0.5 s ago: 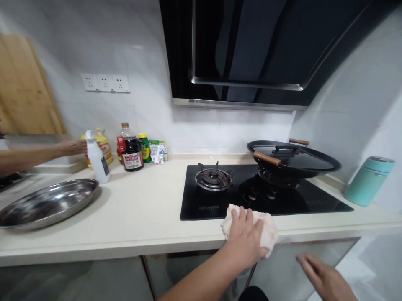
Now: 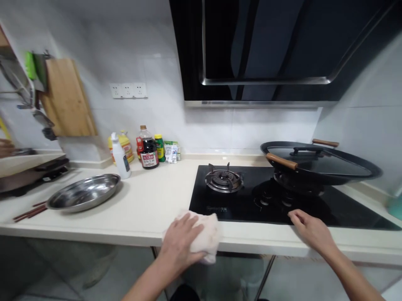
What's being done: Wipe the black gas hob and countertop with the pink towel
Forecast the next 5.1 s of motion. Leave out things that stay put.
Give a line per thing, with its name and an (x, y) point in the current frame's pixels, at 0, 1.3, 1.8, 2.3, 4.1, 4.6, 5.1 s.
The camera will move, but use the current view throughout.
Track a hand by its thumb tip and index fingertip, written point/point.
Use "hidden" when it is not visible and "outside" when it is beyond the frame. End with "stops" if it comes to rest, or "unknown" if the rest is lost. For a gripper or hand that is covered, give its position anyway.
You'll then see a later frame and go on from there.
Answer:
pink towel: (199, 234) (168, 182) (198, 174) (195, 187) (164, 198) (186, 173) (181, 192)
left hand: (203, 251)/(203, 226) (174, 173)/(171, 171) (203, 168)/(201, 165) (202, 179)/(201, 177) (178, 193)/(171, 180) (197, 167)/(192, 164) (194, 187)/(191, 182)

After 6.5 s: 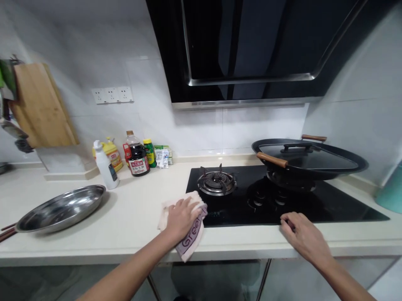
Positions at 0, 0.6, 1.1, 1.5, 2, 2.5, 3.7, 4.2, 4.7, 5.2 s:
pink towel: (186, 224) (242, 218) (239, 216) (257, 223) (304, 209) (299, 212) (254, 181) (226, 170) (248, 180) (242, 195)
left hand: (195, 207)/(195, 202) (263, 212)/(255, 204) (211, 209)/(209, 198) (169, 223)/(171, 217) (169, 227)/(170, 218) (168, 228)/(170, 220) (169, 238)/(172, 228) unknown
right hand: (284, 222)/(281, 223) (281, 221)/(281, 222) (229, 220)/(227, 202) (248, 228)/(245, 217) (294, 192)/(296, 194) (293, 217)/(294, 215) (250, 176)/(250, 174) (226, 169)/(226, 168) (242, 179)/(245, 177) (246, 201)/(245, 196)

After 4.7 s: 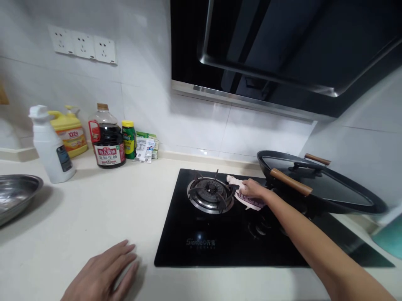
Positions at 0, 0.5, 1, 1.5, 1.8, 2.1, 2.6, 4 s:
pink towel: (245, 194) (242, 215) (215, 251) (198, 228) (166, 252) (165, 278) (346, 279) (173, 263)
left hand: (136, 273)/(138, 257) (136, 266)/(140, 256) (135, 265)/(139, 260) (131, 265)/(134, 267) (130, 253)/(133, 247) (129, 250)/(131, 245) (130, 252)/(130, 248) (123, 245)/(128, 244)
right hand: (239, 191)/(242, 189) (246, 224)/(244, 217) (221, 266)/(215, 255) (192, 237)/(193, 209) (160, 274)/(161, 249) outside/(161, 277) (353, 293)/(352, 283) (193, 242)/(188, 229)

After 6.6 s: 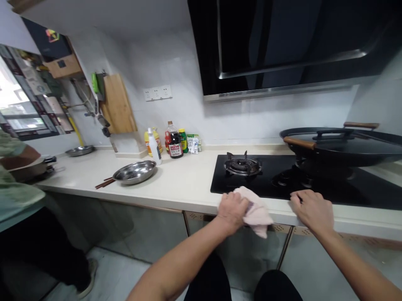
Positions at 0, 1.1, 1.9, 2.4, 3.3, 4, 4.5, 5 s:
pink towel: (251, 210) (199, 204) (249, 212) (226, 203) (366, 217) (275, 210) outside outside
left hand: (248, 213)/(243, 206) (193, 205)/(193, 199) (240, 220)/(238, 193) (210, 182)/(210, 186) (217, 184)/(213, 188) (214, 184)/(211, 186) stops
right hand: (295, 197)/(292, 197) (292, 195)/(291, 197) (252, 220)/(251, 197) (211, 216)/(211, 193) (378, 236)/(364, 208) (281, 223)/(275, 197) outside outside

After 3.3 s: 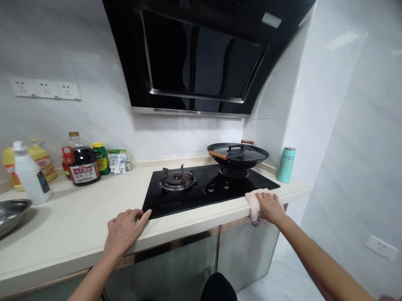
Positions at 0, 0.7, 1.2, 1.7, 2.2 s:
pink towel: (257, 204) (208, 220) (278, 203) (272, 187) (247, 187)
right hand: (263, 215)/(256, 197) (214, 231)/(208, 208) (288, 205)/(284, 198) (269, 179)/(275, 178) (239, 185)/(241, 180)

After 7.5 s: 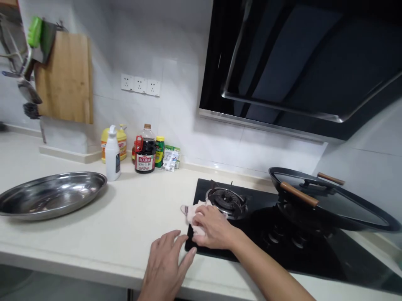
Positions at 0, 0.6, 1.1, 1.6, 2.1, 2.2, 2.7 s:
pink towel: (197, 217) (255, 244) outside (339, 278) (257, 259) (247, 253) (267, 252)
right hand: (194, 242)/(194, 226) (270, 274)/(257, 259) outside (362, 283)/(350, 268) (279, 253)/(270, 232) (258, 259)/(252, 236) (261, 263)/(260, 231)

